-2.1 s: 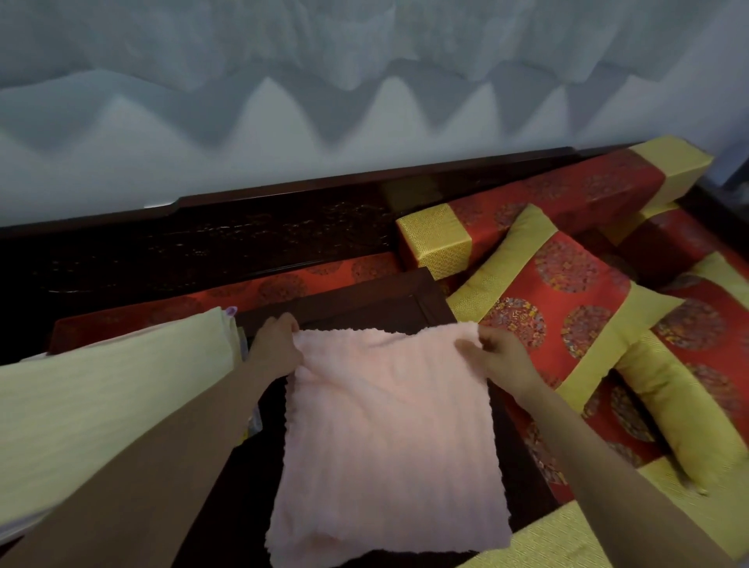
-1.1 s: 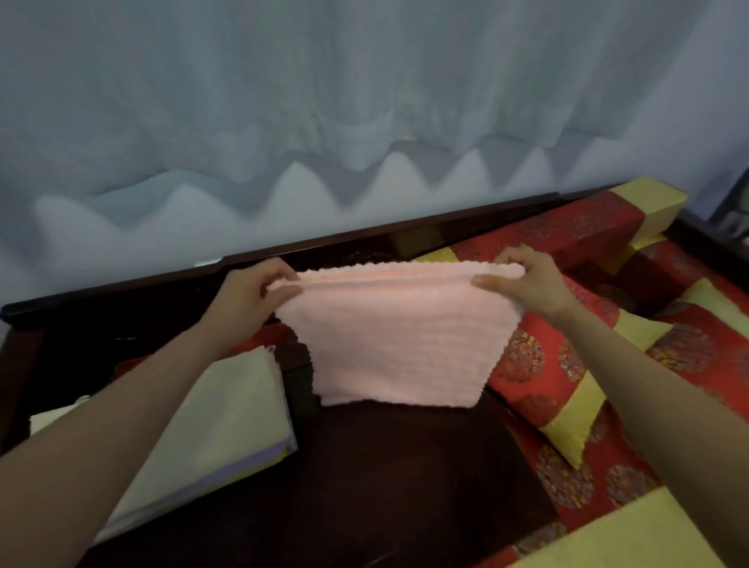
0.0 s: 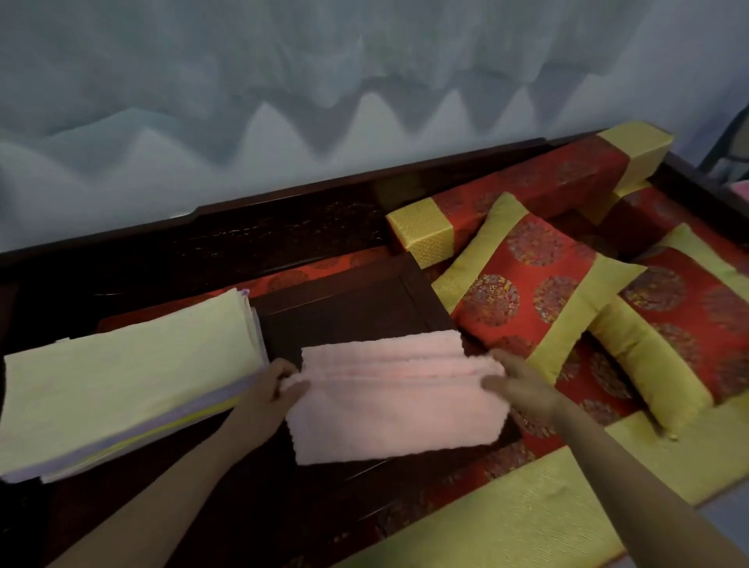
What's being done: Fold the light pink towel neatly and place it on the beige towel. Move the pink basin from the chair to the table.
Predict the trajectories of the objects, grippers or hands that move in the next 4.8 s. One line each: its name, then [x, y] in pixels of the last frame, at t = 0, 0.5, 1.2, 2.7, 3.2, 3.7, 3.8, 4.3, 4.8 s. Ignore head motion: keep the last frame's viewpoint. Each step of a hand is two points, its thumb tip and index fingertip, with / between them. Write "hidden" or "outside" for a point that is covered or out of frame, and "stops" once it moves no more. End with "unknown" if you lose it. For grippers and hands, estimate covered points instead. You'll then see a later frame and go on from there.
light pink towel: [396, 401] [389, 383] [361, 359] [138, 368] stops
left hand: [308, 378]/[302, 383] [315, 367]/[289, 375] [284, 340]/[264, 333] [419, 276]/[394, 206] outside outside outside outside outside
right hand: [478, 381]/[477, 370] [461, 354]/[473, 353] [427, 326]/[422, 319] [690, 302]/[722, 262] outside outside outside outside outside

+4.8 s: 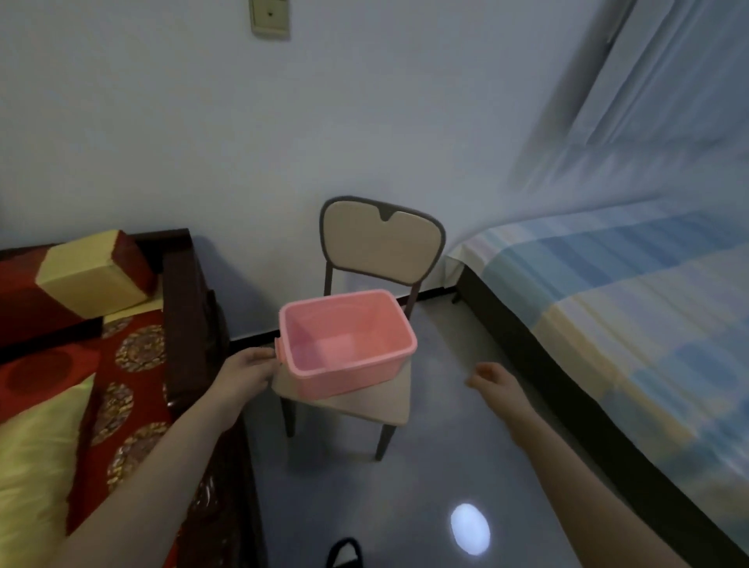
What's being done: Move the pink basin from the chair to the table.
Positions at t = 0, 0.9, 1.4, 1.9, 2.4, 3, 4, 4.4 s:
pink plastic basin: [346, 342] [346, 342] [345, 341] [347, 339] [278, 332] outside hidden hidden
left hand: [280, 370]/[281, 358] [305, 317]/[297, 317] [281, 322]/[286, 330] [284, 310]/[294, 316] [198, 315]/[199, 335] unknown
right hand: [465, 379]/[472, 367] [402, 310]/[404, 313] [403, 307]/[399, 311] [400, 294]/[399, 299] [333, 250]/[333, 263] outside/[30, 506] unknown

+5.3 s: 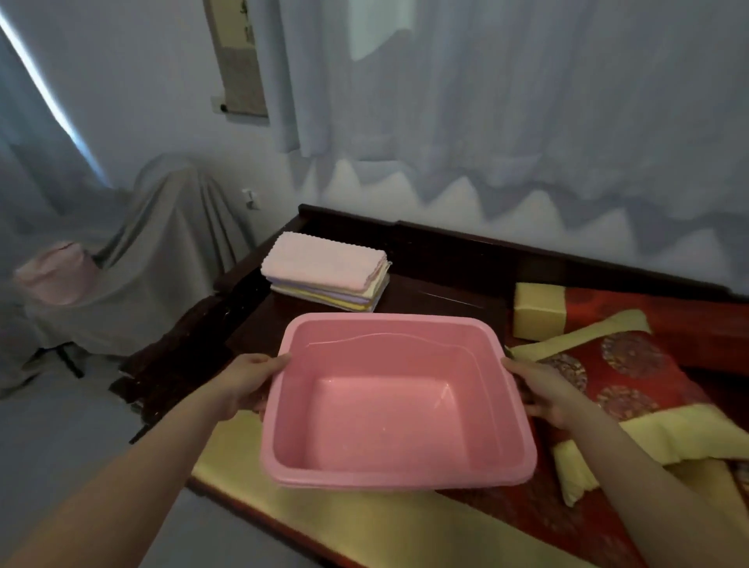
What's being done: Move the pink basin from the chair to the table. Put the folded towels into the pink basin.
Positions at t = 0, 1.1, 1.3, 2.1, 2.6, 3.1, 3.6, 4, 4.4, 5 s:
light pink towel: [324, 260] [324, 260] [324, 260] [326, 263] [325, 242] [354, 219] [378, 302] [381, 343] stops
stack of folded towels: [326, 278] [326, 278] [326, 278] [328, 275] [329, 251] [356, 229] [378, 310] [383, 349] stops
pink plastic basin: [397, 401] [396, 369] stops
left hand: [293, 358]/[283, 373] [306, 242]/[304, 253] [303, 226]/[297, 227] [303, 250]/[297, 260] [306, 226]/[304, 236] [319, 192]/[325, 213] [352, 269]/[347, 281] [363, 318]/[348, 326] [357, 329]/[346, 282] [325, 368]/[346, 314]
right hand: [501, 364]/[498, 376] [478, 279]/[476, 293] [411, 248]/[412, 252] [358, 256]/[374, 277] [357, 232]/[368, 246] [410, 218]/[415, 236] [432, 301]/[436, 313] [421, 333]/[429, 350] [423, 350]/[450, 316] [428, 383]/[444, 345]

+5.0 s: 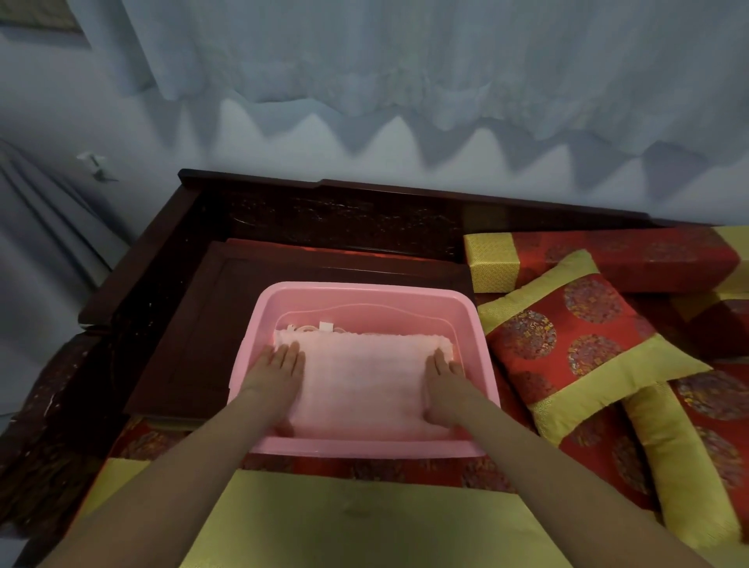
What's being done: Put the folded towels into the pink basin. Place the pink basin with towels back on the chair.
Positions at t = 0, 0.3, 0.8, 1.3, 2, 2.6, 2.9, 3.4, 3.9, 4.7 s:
light pink towel: [363, 384] [363, 384] [367, 392] [635, 549] outside outside outside outside outside outside
stack of folded towels: [363, 386] [363, 386] [371, 395] [638, 554] outside outside outside outside outside outside
pink plastic basin: [364, 370] [364, 370] [376, 380] [674, 553] outside outside outside outside outside outside
left hand: [294, 429]/[301, 344] [300, 372]/[292, 317] [267, 334]/[276, 344] [541, 389]/[543, 403] outside outside outside outside outside outside
right hand: [430, 409]/[434, 352] [462, 358]/[458, 333] [494, 357]/[491, 366] outside unknown

